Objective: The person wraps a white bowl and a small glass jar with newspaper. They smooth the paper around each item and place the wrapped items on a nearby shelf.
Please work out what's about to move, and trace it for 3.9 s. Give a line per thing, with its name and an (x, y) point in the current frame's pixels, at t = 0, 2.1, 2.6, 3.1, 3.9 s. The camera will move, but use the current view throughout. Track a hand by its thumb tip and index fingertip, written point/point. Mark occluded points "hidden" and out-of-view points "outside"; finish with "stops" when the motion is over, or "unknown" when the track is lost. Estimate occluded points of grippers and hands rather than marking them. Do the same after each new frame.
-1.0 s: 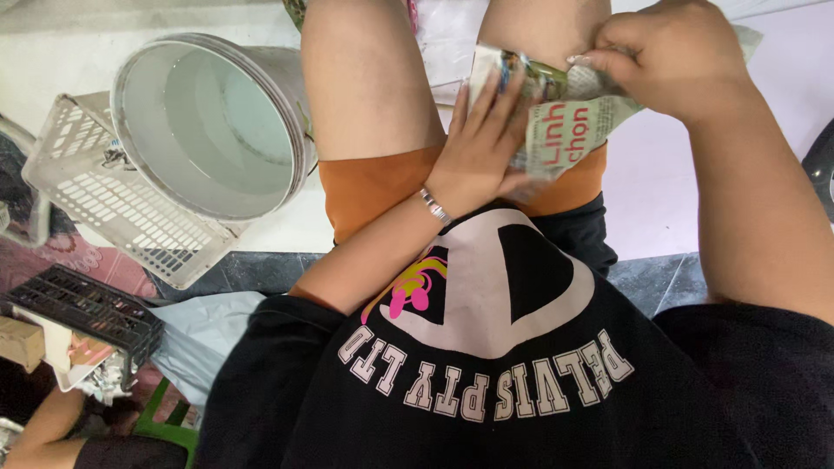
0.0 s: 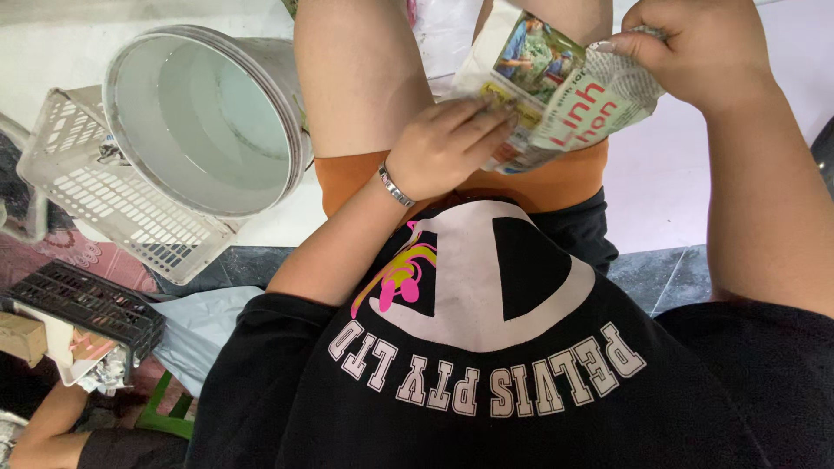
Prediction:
narrow newspaper strip with photo and text: (521, 72) (514, 129) (499, 121) (505, 74) (489, 157)
newspaper piece with red headline and colour pictures: (593, 104) outside outside outside outside
left hand: (493, 143)/(511, 119) (483, 261)/(499, 232) (482, 249)/(493, 221) (481, 160)/(460, 165) (499, 134)/(505, 120)
right hand: (619, 40)/(631, 39) outside unknown

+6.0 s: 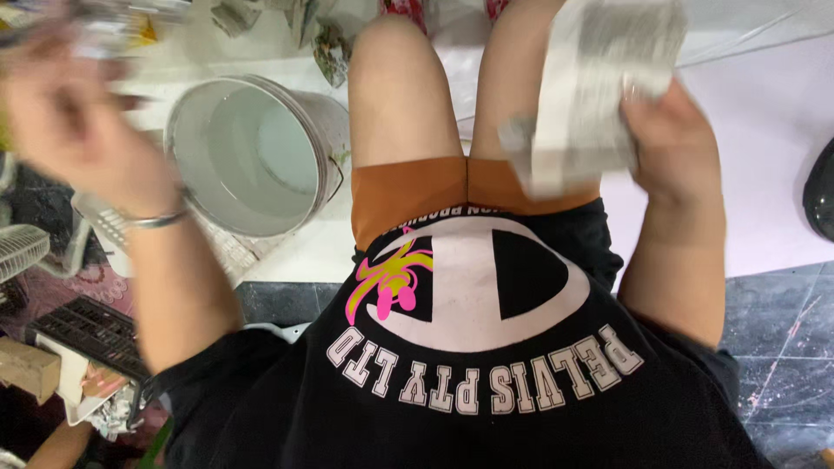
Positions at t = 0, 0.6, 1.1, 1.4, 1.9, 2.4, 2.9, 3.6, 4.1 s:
narrow newspaper strip with photo and text: (593, 91) (603, 127) (574, 114) (592, 104) (571, 121) (565, 129) (564, 132) (554, 121) (544, 121)
small clear stemmed glass: (107, 29) (528, 233) (471, 221) (526, 178) (536, 181) (541, 189) (534, 189) (551, 181) (545, 170)
left hand: (65, 45)/(70, 45) (512, 201)/(517, 204) (441, 215)/(452, 220) (502, 180)/(506, 183) (510, 172)/(510, 181) (526, 186)/(521, 188) (524, 202)/(513, 151) (529, 199)/(544, 168) (527, 191)/(535, 156)
right hand: (627, 108)/(624, 75) (668, 85)/(667, 56) (594, 89)/(600, 78) (622, 101)/(629, 68) (616, 59)/(610, 66) (608, 107)/(661, 75) (532, 237)/(543, 194) (541, 203)/(558, 187) (567, 169)/(568, 156)

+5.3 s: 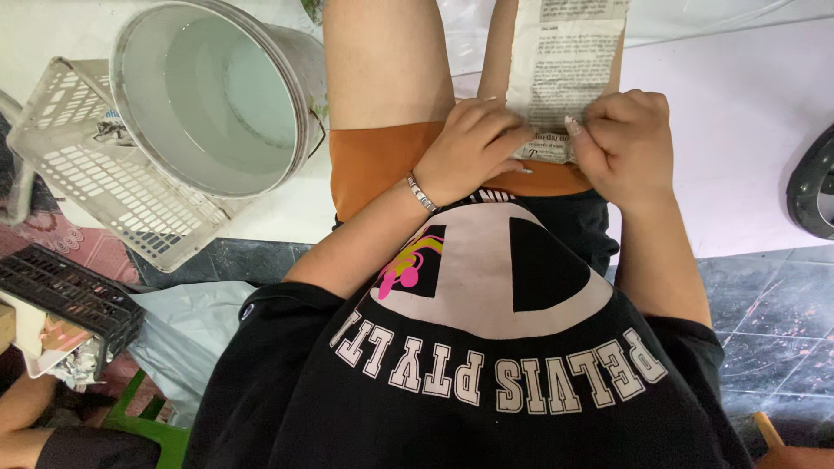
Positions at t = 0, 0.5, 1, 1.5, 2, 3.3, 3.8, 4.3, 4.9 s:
narrow newspaper strip with photo and text: (560, 72) (553, 72) (559, 74) (554, 73) (559, 82) (559, 92) (554, 84) (551, 76) (548, 70)
left hand: (518, 169)/(535, 129) (524, 146)/(535, 109) (519, 152)/(543, 114) (521, 159)/(542, 127) (526, 153)/(542, 121) (520, 160)/(535, 122) (529, 145)/(540, 109) (523, 128)/(544, 96) (536, 114)/(540, 70)
right hand: (572, 129)/(587, 144) (569, 161)/(594, 121) (567, 172)/(595, 123) (589, 87)/(600, 97) (623, 123)/(639, 105) (553, 165)/(583, 127) (569, 150)/(601, 108) (578, 118)/(578, 91) (576, 98)/(568, 76)

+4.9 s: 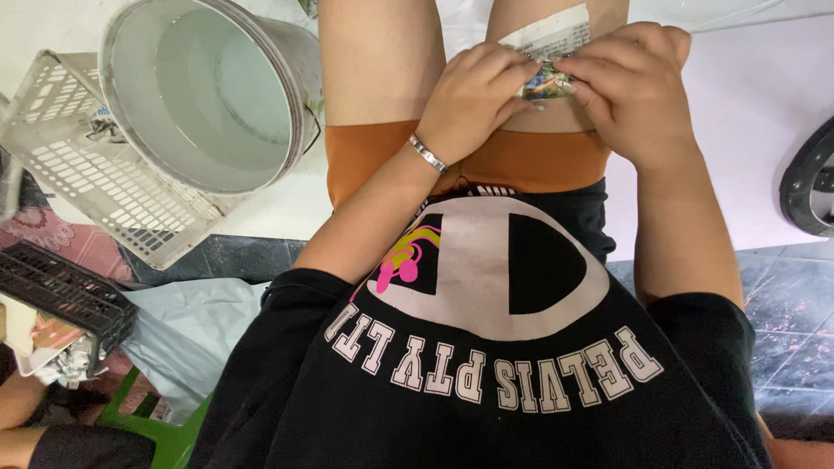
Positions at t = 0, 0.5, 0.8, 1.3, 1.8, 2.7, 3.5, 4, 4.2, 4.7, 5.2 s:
narrow newspaper strip with photo and text: (547, 63) (549, 39) (552, 35) (488, 134) (504, 153) (520, 139) (505, 156) (504, 137) (505, 149) (504, 145) (495, 156)
small clear stemmed glass: hidden hidden hidden (484, 131) (502, 145) (520, 136) (505, 154) (504, 137) (505, 149) (504, 145) (495, 156)
left hand: (535, 107)/(540, 63) (533, 14)/outside (512, 88)/(481, 47) (557, 142)/(541, 130) (556, 194)/(540, 160) (572, 177)/(554, 137) (543, 194)/(534, 167) (548, 128)/(523, 110) (549, 141)/(520, 124) (539, 153)/(509, 127) (526, 176)/(499, 145)
right hand: (575, 92)/(567, 68) (560, 76)/(582, 30) (566, 55)/(592, 29) (515, 145)/(515, 118) (525, 165)/(501, 140) (549, 157)/(540, 95) (485, 212)/(488, 191) (485, 157)/(520, 90) (479, 142)/(514, 90) (481, 140)/(490, 130) (479, 153)/(481, 137)

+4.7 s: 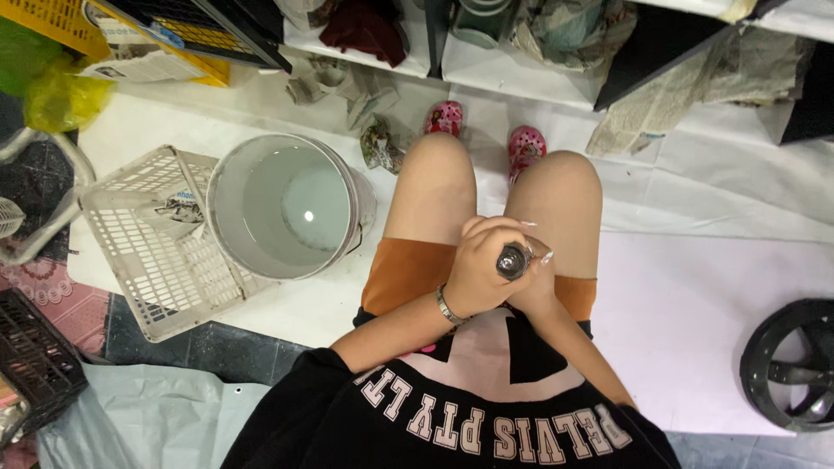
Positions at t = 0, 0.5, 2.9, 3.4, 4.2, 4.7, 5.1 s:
newspaper piece with red headline and colour pictures: (645, 108) (645, 108) (645, 108) (645, 108) (645, 108) (645, 108) (628, 218)
right hand: (492, 259)/(499, 253) (491, 266)/(494, 256) (522, 215)/(525, 190) (525, 213)/(526, 191) (654, 223)/(650, 222) (630, 222)/(631, 219) (612, 222)/(611, 220)

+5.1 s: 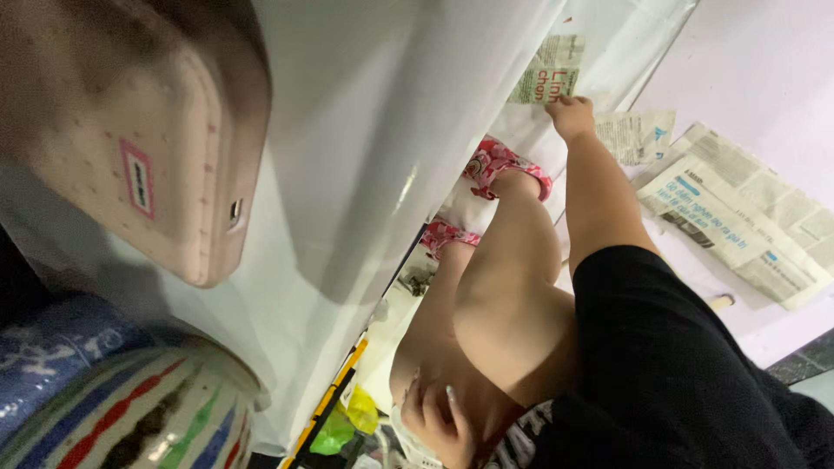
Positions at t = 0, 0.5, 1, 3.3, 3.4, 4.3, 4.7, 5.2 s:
newspaper piece with red headline and colour pictures: (547, 72) (527, 86) (427, 219) (441, 207) (436, 206) (463, 257) (490, 242) (497, 247)
small clear stemmed glass: hidden hidden hidden hidden hidden (478, 392) (473, 406) (461, 406)
left hand: (449, 394)/(435, 386) (453, 376)/(436, 363) (438, 360)/(364, 350) unknown
right hand: (538, 105)/(539, 95) (535, 123)/(540, 109) (487, 377)/(452, 331) (476, 375)/(447, 374) (470, 382)/(442, 377) (488, 414)/(465, 412) (502, 398)/(486, 396) (498, 427)/(467, 395)

